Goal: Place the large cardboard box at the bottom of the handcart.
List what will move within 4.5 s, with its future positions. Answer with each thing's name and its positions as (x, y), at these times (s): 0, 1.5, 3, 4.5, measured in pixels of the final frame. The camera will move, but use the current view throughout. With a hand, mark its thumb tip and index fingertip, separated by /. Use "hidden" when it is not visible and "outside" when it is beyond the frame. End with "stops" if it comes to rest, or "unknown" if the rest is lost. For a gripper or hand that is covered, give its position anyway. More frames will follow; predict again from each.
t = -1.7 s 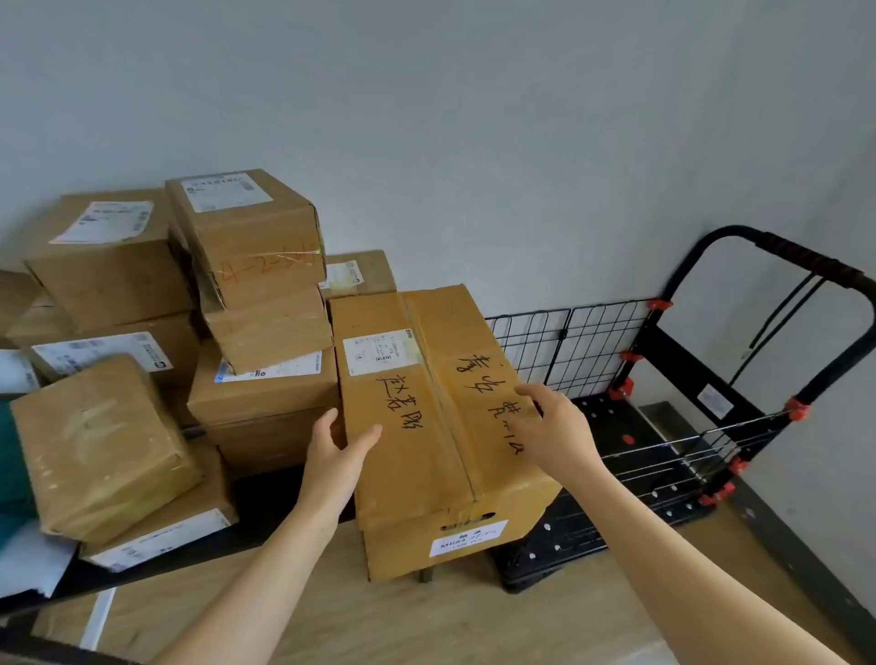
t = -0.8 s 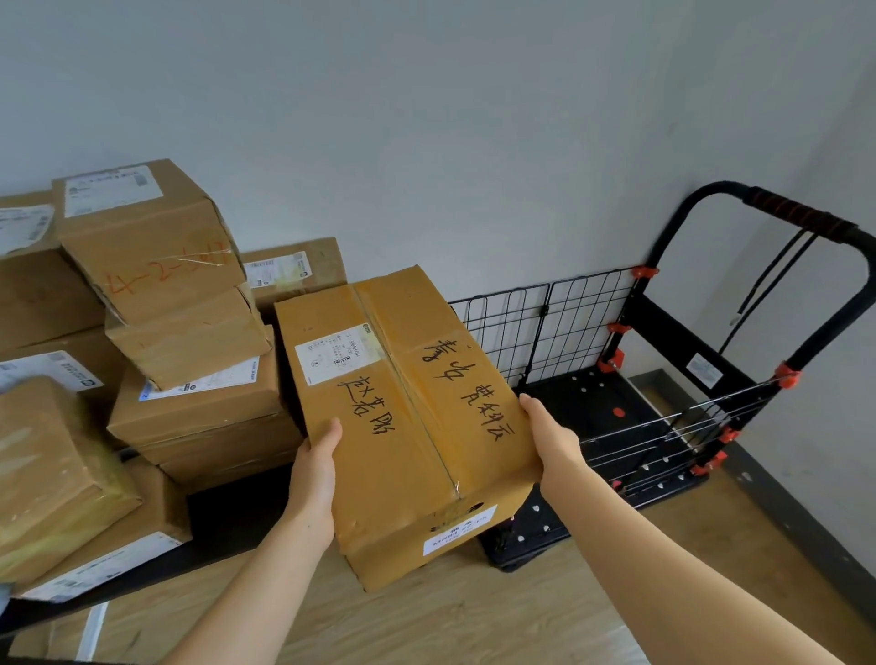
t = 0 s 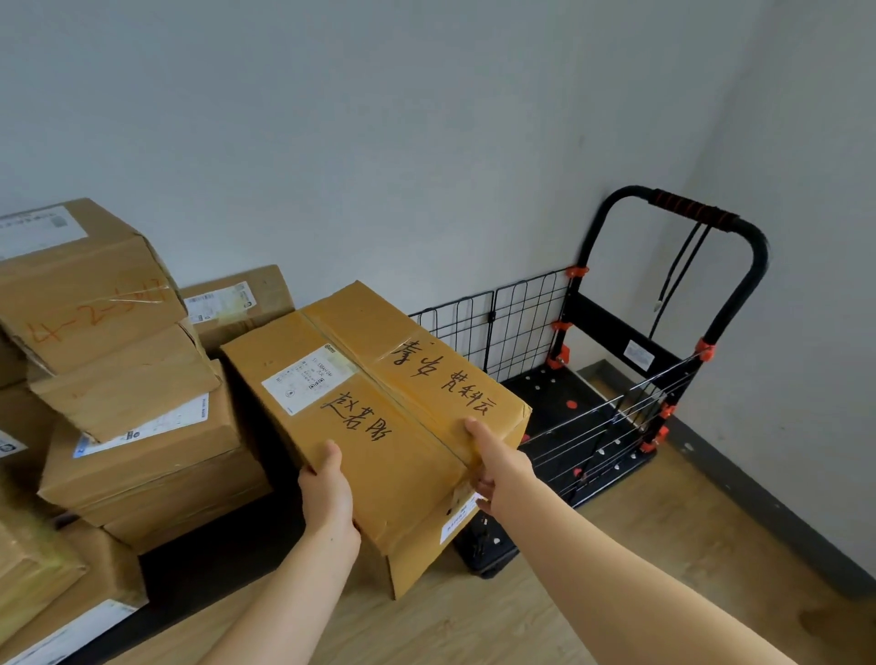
large cardboard box with handwritten characters: (376, 418) (444, 397) (547, 308) (508, 415)
left hand: (332, 440)/(324, 455) (334, 328)/(324, 353) (494, 334)/(494, 337) (490, 412)/(456, 400)
right hand: (463, 418)/(490, 450) (572, 338)/(587, 365) (602, 268)/(602, 267) (542, 399)/(554, 383)

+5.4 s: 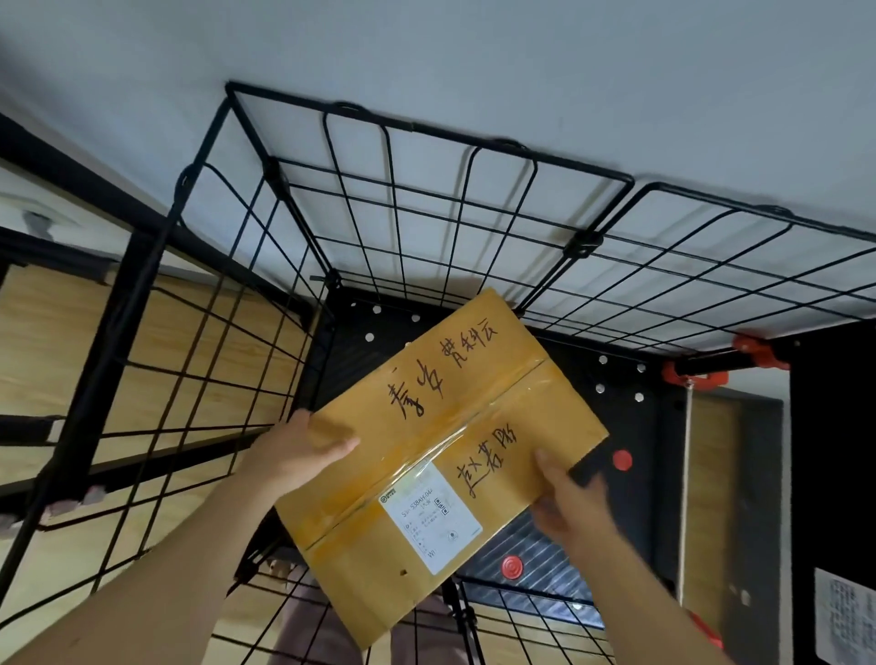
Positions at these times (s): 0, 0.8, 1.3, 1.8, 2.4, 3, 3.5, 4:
large cardboard box with handwritten characters: (431, 455) (446, 463) (435, 453) (435, 454) (461, 468) (440, 455) (449, 468) (450, 469)
left hand: (365, 434)/(313, 411) (364, 436)/(329, 392) (355, 445)/(313, 432) (336, 434)/(320, 417) (343, 440)/(346, 419) (318, 446)/(293, 416) (322, 454)/(312, 408) (312, 474)/(305, 421)
right hand: (527, 454)/(573, 462) (500, 513)/(518, 505) (473, 498)/(496, 495) (476, 475)/(480, 498) (505, 487)/(498, 515) (491, 494)/(488, 520) (529, 494)/(510, 537) (525, 501)/(515, 540)

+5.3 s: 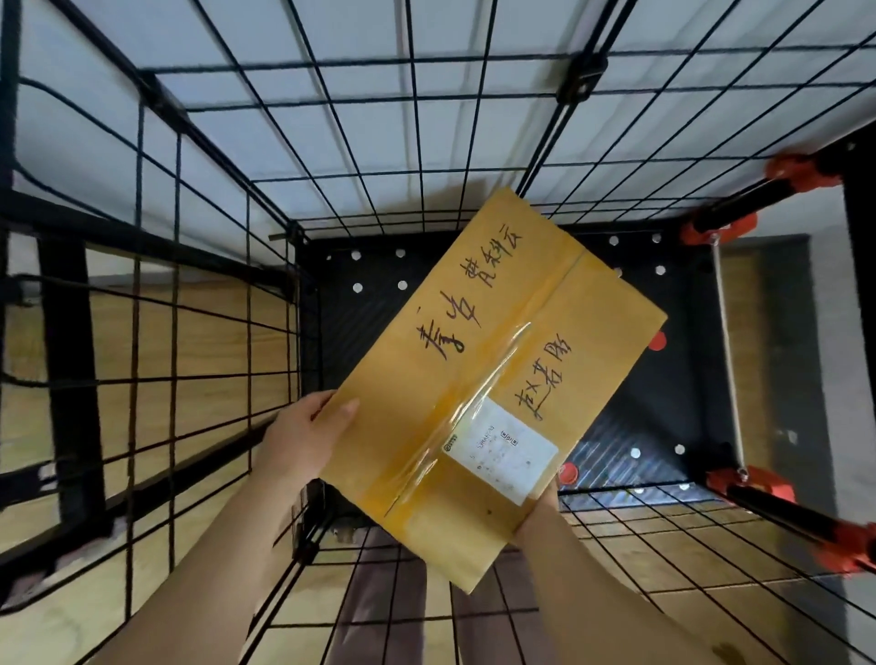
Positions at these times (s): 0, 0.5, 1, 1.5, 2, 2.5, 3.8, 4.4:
large cardboard box with handwritten characters: (486, 384) (496, 389) (507, 407) (505, 399) (494, 399) (498, 403) (446, 416) (396, 412)
left hand: (353, 393)/(347, 392) (340, 398)/(341, 398) (363, 451)/(353, 421) (328, 418)/(340, 463) (374, 386)/(366, 418) (378, 374)/(373, 395) (303, 435)/(356, 428) (306, 428)/(297, 419)

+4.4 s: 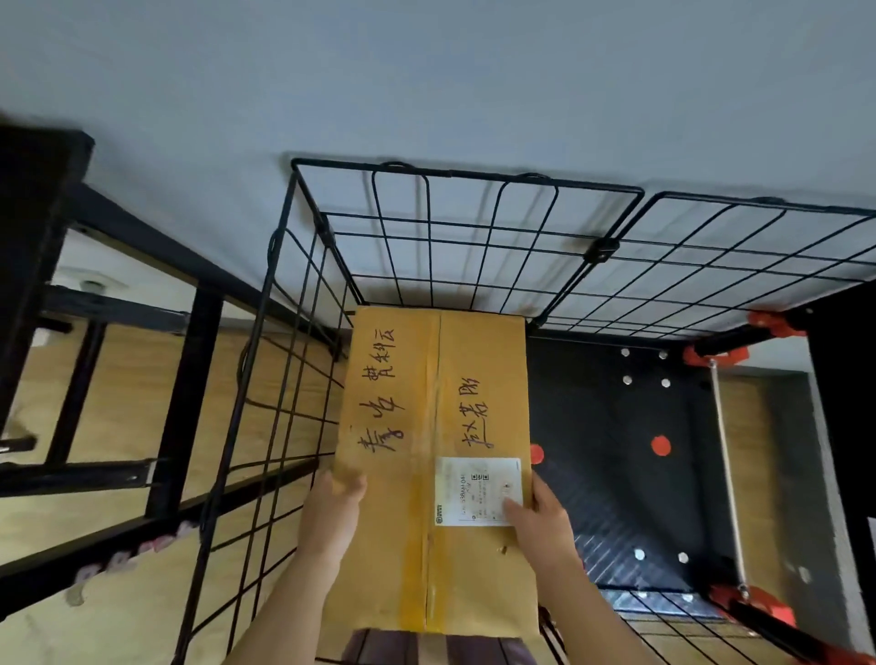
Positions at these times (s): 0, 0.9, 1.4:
large cardboard box with handwritten characters: (435, 466) (430, 435) (442, 467)
left hand: (363, 467)/(351, 459) (416, 473)/(375, 406) (441, 491)/(429, 426)
right hand: (513, 503)/(507, 470) (491, 454)/(497, 433) (542, 467)/(533, 442)

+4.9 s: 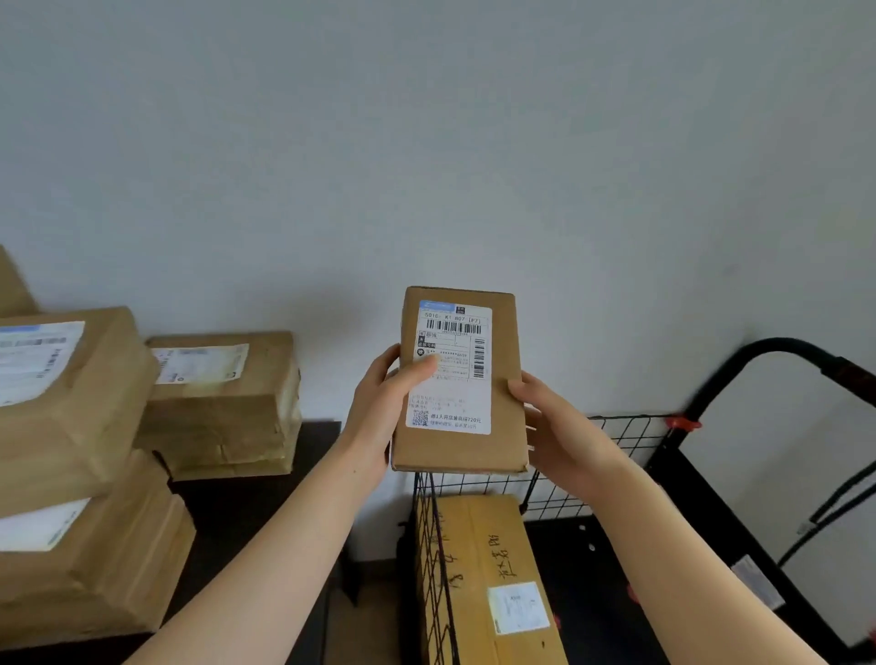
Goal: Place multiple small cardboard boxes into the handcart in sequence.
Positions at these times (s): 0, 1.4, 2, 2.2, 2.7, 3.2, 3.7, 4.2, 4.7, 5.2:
small cardboard box with label and orange writing: (460, 380) (541, 558) stops
small creased cardboard box with label: (66, 404) (66, 404) (66, 404) (66, 404) (66, 404) (66, 404) (66, 404) (67, 415) (90, 401) (237, 344)
left hand: (436, 361)/(425, 344) (546, 560)/(541, 532) (544, 556)/(541, 539) (548, 544)/(547, 525) (542, 534)/(535, 506) (505, 487)/(492, 450) (330, 402)/(323, 354) outside outside (137, 305)/(131, 302)
right hand: (508, 389)/(484, 372) (551, 546)/(553, 544) (549, 553)/(561, 568) (566, 554)/(578, 557) (608, 559)/(600, 538) (549, 486)/(532, 466) (373, 393)/(357, 382) (93, 374)/(147, 376) (52, 370)/(93, 394) (249, 344)/(238, 346)

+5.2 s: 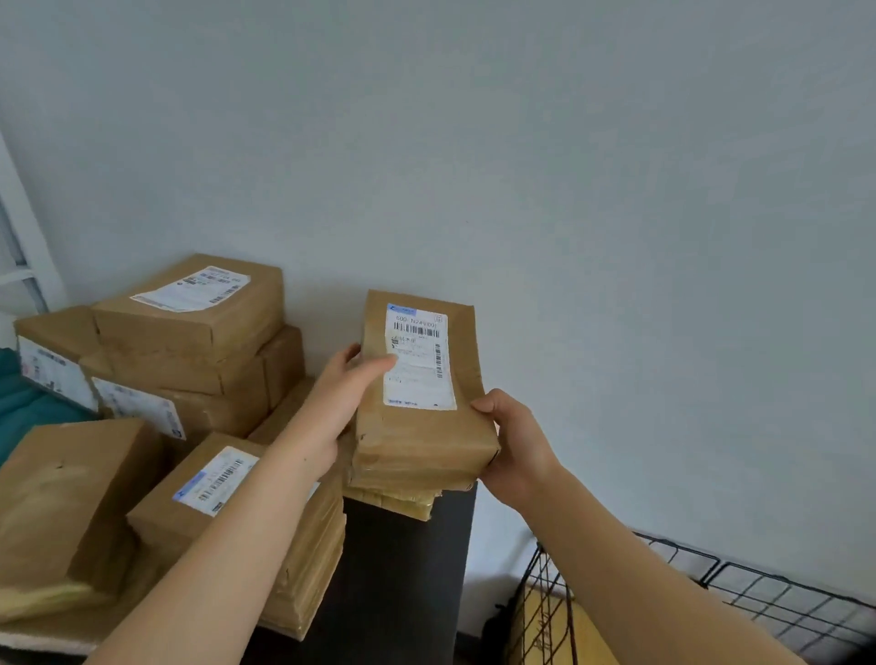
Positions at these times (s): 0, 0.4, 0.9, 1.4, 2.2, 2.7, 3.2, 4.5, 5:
small creased cardboard box with label: (422, 388) (568, 439) (738, 554) outside outside outside outside outside hidden
left hand: (397, 355)/(380, 345) (579, 421)/(547, 400) (805, 553)/(759, 514) outside/(782, 651) outside outside outside outside/(681, 645) outside/(437, 576)
right hand: (469, 409)/(448, 402) (645, 473)/(624, 469) (847, 591)/(821, 581) outside outside outside outside outside (554, 643)/(531, 605)

